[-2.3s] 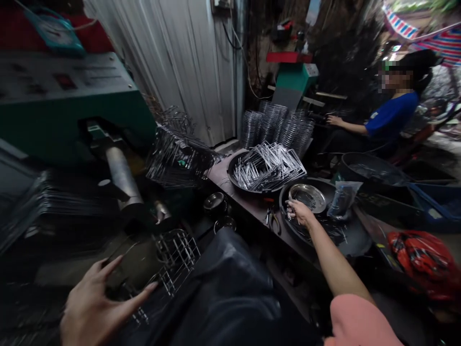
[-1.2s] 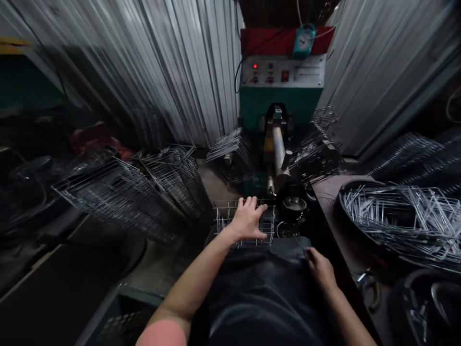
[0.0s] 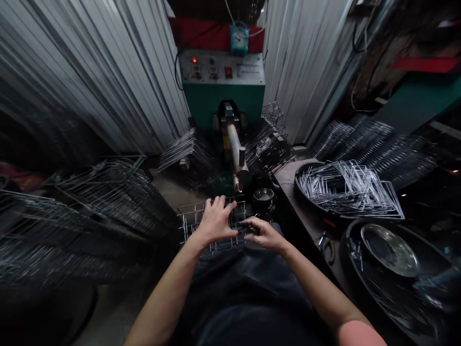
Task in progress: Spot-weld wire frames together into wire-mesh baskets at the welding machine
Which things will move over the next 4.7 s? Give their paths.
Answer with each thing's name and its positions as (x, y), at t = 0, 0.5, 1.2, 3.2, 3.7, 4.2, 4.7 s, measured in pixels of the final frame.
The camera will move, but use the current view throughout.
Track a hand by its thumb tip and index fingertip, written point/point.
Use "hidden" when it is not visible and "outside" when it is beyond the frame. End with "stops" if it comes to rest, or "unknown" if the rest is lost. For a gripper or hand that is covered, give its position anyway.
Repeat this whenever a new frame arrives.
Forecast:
wire-mesh basket: (212, 226) (215, 219) (215, 217) (226, 204) (231, 219) (239, 221) (240, 220)
bunch of short metal wire pieces: (246, 226) (244, 220) (243, 209) (359, 253) (277, 235) (242, 219) (241, 221)
left hand: (236, 231)/(235, 202) (233, 225)/(235, 199) (234, 215)/(236, 192) (216, 209)/(207, 194) (221, 230)/(216, 207) (233, 231)/(228, 205) (233, 227)/(228, 203)
right hand: (245, 234)/(240, 226) (244, 224)/(237, 221) (242, 212)/(237, 211) (356, 251)/(356, 250) (274, 242)/(272, 236) (243, 225)/(239, 222) (245, 226)/(239, 225)

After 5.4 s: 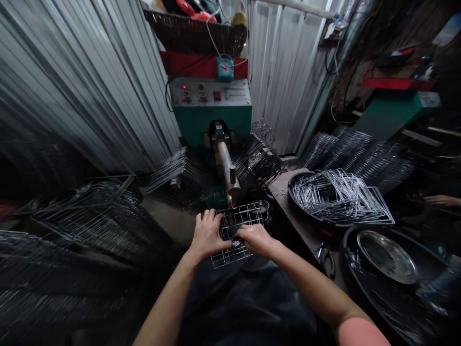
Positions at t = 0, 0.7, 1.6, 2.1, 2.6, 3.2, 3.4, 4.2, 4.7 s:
wire-mesh basket: (236, 234) (233, 220) (230, 216) (229, 215) (226, 237) (211, 247) (211, 245) (211, 237) (211, 231)
bunch of short metal wire pieces: (238, 235) (236, 216) (268, 250) (287, 254) (261, 251) (237, 235) (237, 238) (236, 228) (235, 218)
left hand: (229, 242)/(223, 217) (228, 222)/(222, 204) (226, 212)/(219, 196) (219, 219)/(200, 198) (213, 242)/(202, 215) (224, 245)/(226, 219) (226, 243)/(227, 218) (224, 234)/(227, 210) (225, 224)/(226, 204)
right hand: (243, 240)/(235, 238) (239, 220)/(233, 220) (266, 247)/(265, 244) (281, 255)/(281, 254) (263, 256)/(257, 253) (237, 239)/(231, 239) (236, 245)/(231, 235) (235, 231)/(230, 231) (233, 220)/(230, 220)

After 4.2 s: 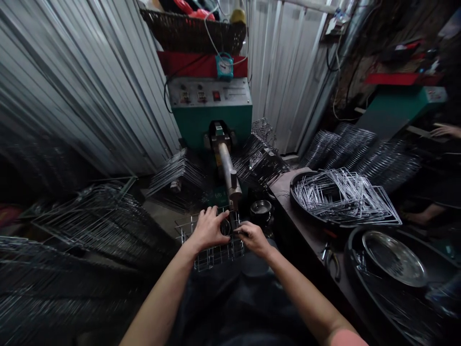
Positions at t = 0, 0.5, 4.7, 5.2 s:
wire-mesh basket: (212, 240) (213, 234) (228, 242) (238, 240)
bunch of short metal wire pieces: (238, 231) (236, 220) (274, 248) (241, 244)
left hand: (226, 237)/(228, 212) (227, 227)/(227, 205) (221, 251)/(216, 233) (231, 254)/(223, 226)
right hand: (237, 234)/(232, 234) (235, 222)/(232, 222) (275, 264)/(270, 251) (244, 249)/(237, 245)

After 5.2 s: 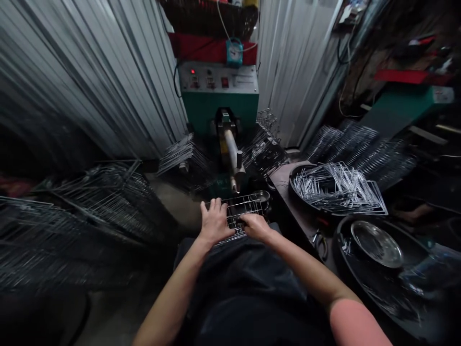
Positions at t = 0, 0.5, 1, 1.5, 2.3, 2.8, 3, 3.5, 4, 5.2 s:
wire-mesh basket: (239, 217) (239, 217) (241, 211) (240, 204) (237, 199) (234, 198) (233, 203) (211, 216) (212, 222) (213, 210)
bunch of short metal wire pieces: (241, 221) (242, 218) (241, 213) (240, 203) (260, 197) (313, 229) (292, 226) (260, 223) (240, 219) (239, 202)
left hand: (233, 228)/(226, 205) (236, 222)/(231, 201) (234, 217)/(231, 196) (233, 206)/(230, 189) (233, 195)/(226, 178) (223, 200)/(207, 186) (219, 206)/(206, 189) (227, 223)/(228, 199) (228, 223)/(229, 200) (230, 208)/(231, 189)
right hand: (244, 225)/(238, 222) (246, 223)/(240, 220) (244, 216)/(239, 216) (242, 205)/(238, 206) (259, 198)/(256, 195) (313, 229)/(315, 228) (293, 221)/(293, 222) (260, 227)/(257, 224) (239, 224)/(234, 220) (239, 205)/(235, 205)

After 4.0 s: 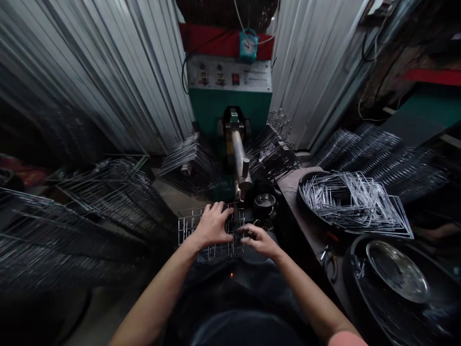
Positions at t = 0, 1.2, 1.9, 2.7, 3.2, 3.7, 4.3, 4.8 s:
wire-mesh basket: (212, 234) (214, 220) (220, 216) (225, 215) (224, 221) (230, 233) (242, 228) (242, 230)
bunch of short metal wire pieces: (243, 234) (242, 213) (273, 231) (361, 280) (346, 257) (366, 290) (251, 229) (243, 230)
left hand: (229, 236)/(232, 211) (232, 219)/(235, 197) (234, 206)/(234, 188) (215, 218)/(211, 192) (213, 225)/(207, 204) (219, 235)/(210, 214) (232, 240)/(228, 214) (233, 238)/(229, 212)
right hand: (241, 239)/(236, 234) (243, 217)/(238, 216) (272, 232)/(268, 230) (363, 285)/(359, 285) (348, 259)/(345, 256) (368, 290)/(366, 291) (250, 238)/(248, 232) (245, 237)/(238, 236)

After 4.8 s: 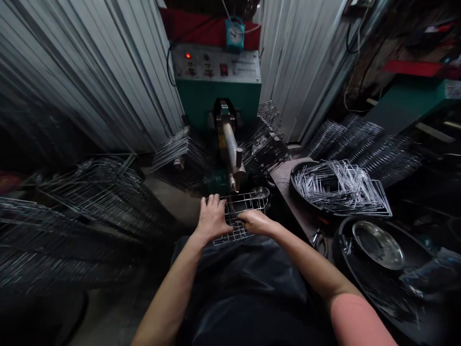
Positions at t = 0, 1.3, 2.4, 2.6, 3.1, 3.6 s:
wire-mesh basket: (239, 218) (240, 210) (235, 198) (236, 199) (240, 211) (239, 212)
bunch of short metal wire pieces: (240, 218) (240, 210) (261, 216) (265, 238) (276, 256) (267, 193)
left hand: (231, 227)/(225, 202) (233, 214)/(229, 194) (231, 195)/(224, 179) (231, 197)/(225, 182) (232, 213)/(228, 194) (232, 189)/(223, 182)
right hand: (242, 224)/(236, 224) (246, 214)/(239, 212) (261, 217)/(256, 214) (264, 239)/(259, 239) (274, 256)/(270, 258) (266, 195)/(262, 193)

